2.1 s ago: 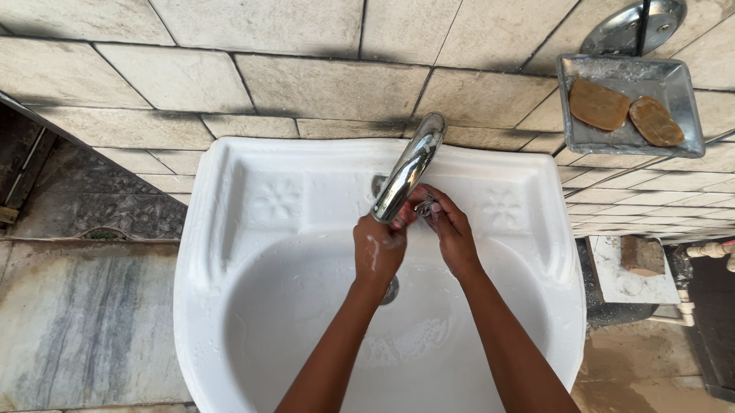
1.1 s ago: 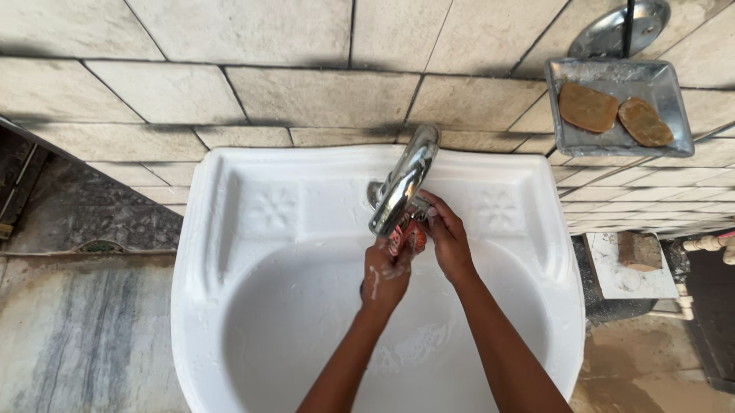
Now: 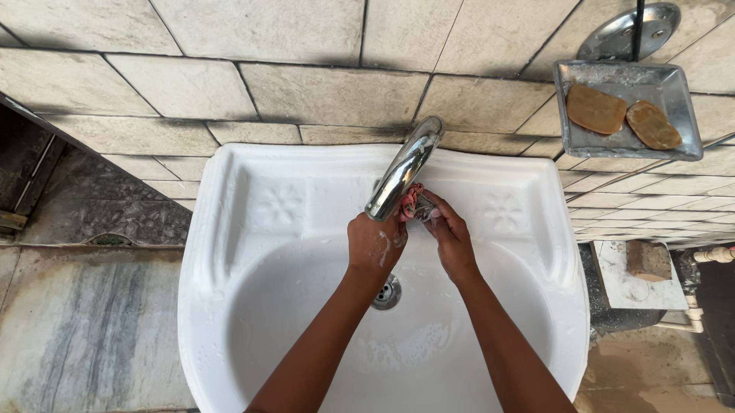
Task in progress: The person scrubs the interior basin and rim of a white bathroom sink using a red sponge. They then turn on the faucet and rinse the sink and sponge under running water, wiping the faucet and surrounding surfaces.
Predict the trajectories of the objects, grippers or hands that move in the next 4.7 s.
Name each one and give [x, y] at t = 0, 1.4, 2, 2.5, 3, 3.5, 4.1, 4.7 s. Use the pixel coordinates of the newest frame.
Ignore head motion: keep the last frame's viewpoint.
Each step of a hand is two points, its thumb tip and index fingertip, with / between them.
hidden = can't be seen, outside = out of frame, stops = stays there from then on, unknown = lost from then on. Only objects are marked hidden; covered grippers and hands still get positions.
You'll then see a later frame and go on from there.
red scrubbing sponge: [410, 202] [461, 247] [451, 221] [471, 170] [440, 136] [426, 166] [441, 145] [436, 149]
curved chrome faucet spout: [407, 165] [412, 167] [411, 168] [422, 164] [425, 135] [416, 138] [423, 131] [433, 128]
left hand: [398, 218]/[397, 211] [409, 238]/[397, 230] [413, 207]/[419, 205] [384, 148]/[407, 148] [433, 124]/[431, 114] [439, 116]/[438, 109] [421, 109]/[432, 108] [421, 110]/[436, 104]
right hand: [436, 209]/[423, 193] [454, 243]/[458, 227] [446, 216]/[454, 209] [464, 171]/[473, 153] [438, 162]/[429, 131] [414, 177]/[414, 161] [424, 160]/[426, 112] [422, 169]/[422, 121]

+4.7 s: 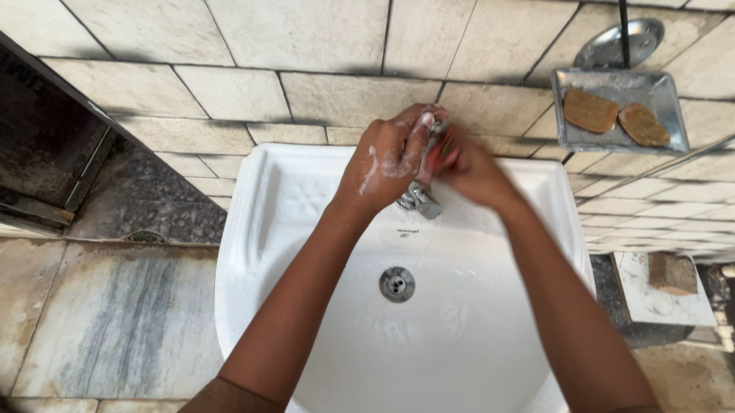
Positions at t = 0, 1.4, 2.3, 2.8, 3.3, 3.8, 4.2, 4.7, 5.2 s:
red scrubbing sponge: [441, 155] [427, 172] [439, 157] [430, 178] [438, 158] [444, 132] [430, 181] [415, 236] [410, 174]
curved chrome faucet spout: [434, 132] [426, 137] [428, 138] [430, 141] [427, 139] [410, 148] [421, 155] [460, 144] [441, 136]
left hand: [426, 118]/[439, 114] [415, 126]/[427, 123] [419, 128]/[431, 123] [424, 125]/[435, 121] [424, 133]/[435, 124] [424, 131]/[432, 126] [461, 133]/[472, 125] [418, 231]/[435, 222] [417, 178]/[387, 148]
right hand: [428, 172]/[429, 130] [415, 178]/[421, 146] [417, 177]/[424, 141] [409, 203]/[414, 174] [408, 178]/[422, 133] [416, 164]/[425, 119] [448, 155]/[451, 139] [438, 254]/[430, 217] [436, 114]/[430, 128]

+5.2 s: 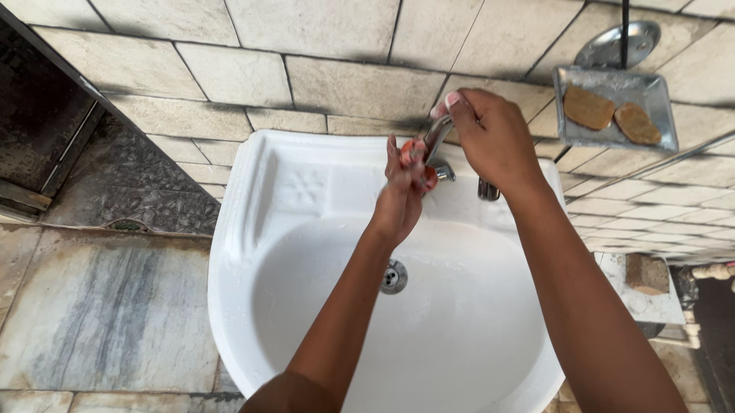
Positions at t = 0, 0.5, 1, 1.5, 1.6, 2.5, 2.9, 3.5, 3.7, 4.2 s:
red scrubbing sponge: [416, 162] [444, 135] [440, 127] [438, 122] [433, 125] [436, 130] [440, 130] [420, 171] [398, 172] [416, 176]
curved chrome faucet spout: [450, 124] [479, 154] [480, 158] [483, 159] [480, 159] [482, 158] [480, 165] [444, 118] stops
left hand: [423, 165]/[393, 136] [451, 156]/[431, 105] [450, 142]/[425, 112] [448, 144]/[427, 119] [443, 148]/[422, 122] [462, 155]/[427, 118] [458, 156]/[428, 121] [431, 177]/[411, 154] [402, 174]/[403, 154] [426, 191]/[410, 156]
right hand: [448, 99]/[440, 114] [455, 96]/[447, 111] [458, 94]/[451, 116] stops

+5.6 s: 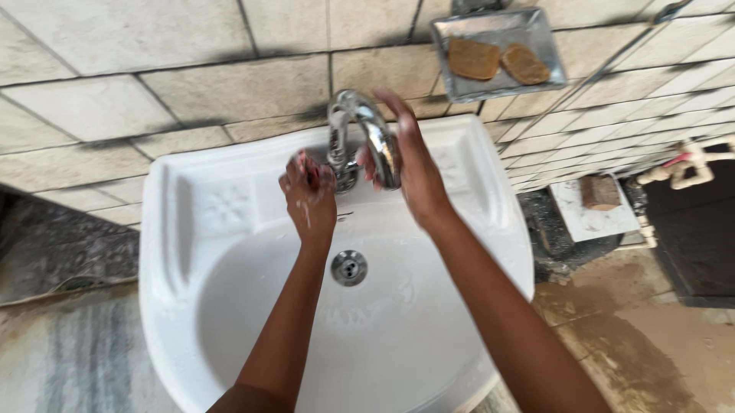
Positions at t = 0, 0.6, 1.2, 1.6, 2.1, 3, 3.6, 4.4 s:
red scrubbing sponge: [310, 173] [511, 190] [491, 174] [491, 165] [498, 188] [504, 213] [456, 153] [359, 126]
curved chrome faucet spout: [366, 124] [333, 152] [333, 152] [333, 152] [333, 152] [333, 152] [333, 152] [327, 146]
left hand: [324, 172]/[310, 156] [461, 211]/[461, 181] [445, 239]/[449, 190] [446, 239]/[449, 183] [446, 247]/[447, 186] [452, 241]/[454, 178] [367, 173]/[395, 163] [320, 150]/[340, 157]
right hand: [396, 130]/[380, 112] [498, 204]/[524, 166] [496, 184]/[492, 164] [494, 169]/[492, 159] [501, 191]/[498, 181] [503, 222]/[496, 209] [454, 167]/[463, 137] [353, 139]/[344, 112]

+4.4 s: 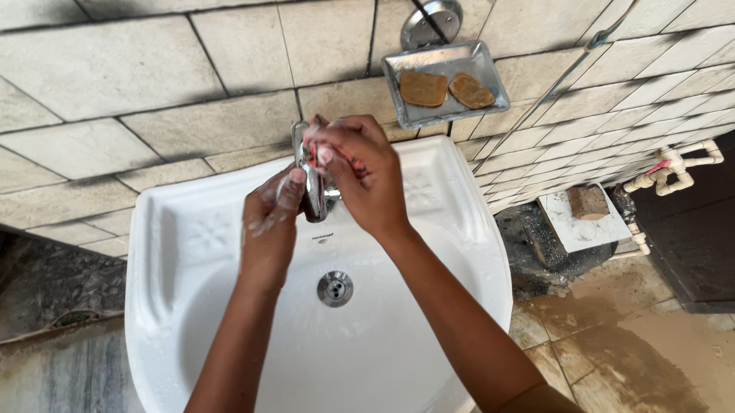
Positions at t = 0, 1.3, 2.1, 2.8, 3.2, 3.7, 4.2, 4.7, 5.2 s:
red scrubbing sponge: [333, 153] [339, 150] [315, 205] [336, 127] [326, 165] [330, 165] [343, 127] [348, 139] [349, 142]
left hand: [298, 174]/[319, 180] [303, 209]/[310, 186] [292, 214]/[286, 182] [294, 210]/[289, 181] [292, 210]/[290, 183] [291, 209]/[285, 183] [300, 209]/[291, 185] stops
right hand: [328, 163]/[318, 140] [315, 143]/[317, 132] [299, 195]/[301, 190] [320, 124]/[322, 114] [307, 157]/[306, 150] [312, 154]/[313, 146] [328, 129]/[323, 125] [332, 134]/[328, 128] [337, 137]/[330, 129]

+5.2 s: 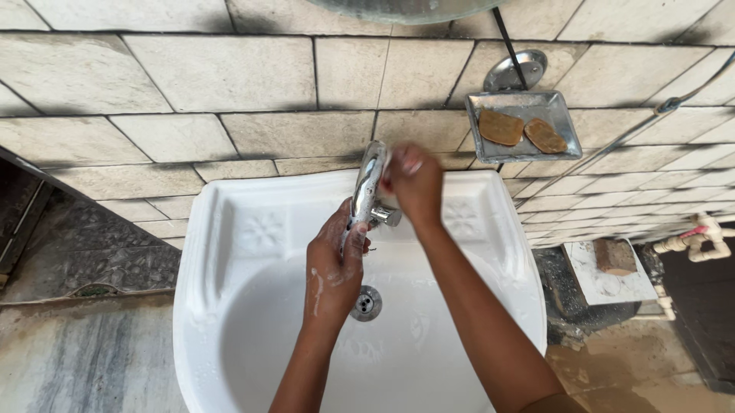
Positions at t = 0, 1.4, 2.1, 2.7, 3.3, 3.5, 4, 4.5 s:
red scrubbing sponge: [404, 164] hidden [378, 152] [397, 205] [395, 214] [405, 192] [391, 221] [392, 197]
curved chrome faucet spout: [367, 184] [356, 214] [363, 193] [366, 185] [369, 182] [367, 183] [366, 183] [361, 181]
left hand: [363, 222]/[354, 199] [357, 226]/[360, 205] [355, 230]/[358, 208] [358, 229]/[361, 207] [355, 222]/[360, 206] [356, 221]/[361, 212] [352, 216]/[359, 228] [341, 214]/[357, 232]
right hand: [394, 159]/[388, 150] [356, 190]/[356, 191] [361, 134]/[368, 146] [384, 184]/[390, 187] [387, 198]/[379, 192] [397, 182]/[394, 171] [381, 198]/[379, 187] [379, 179]/[368, 174]

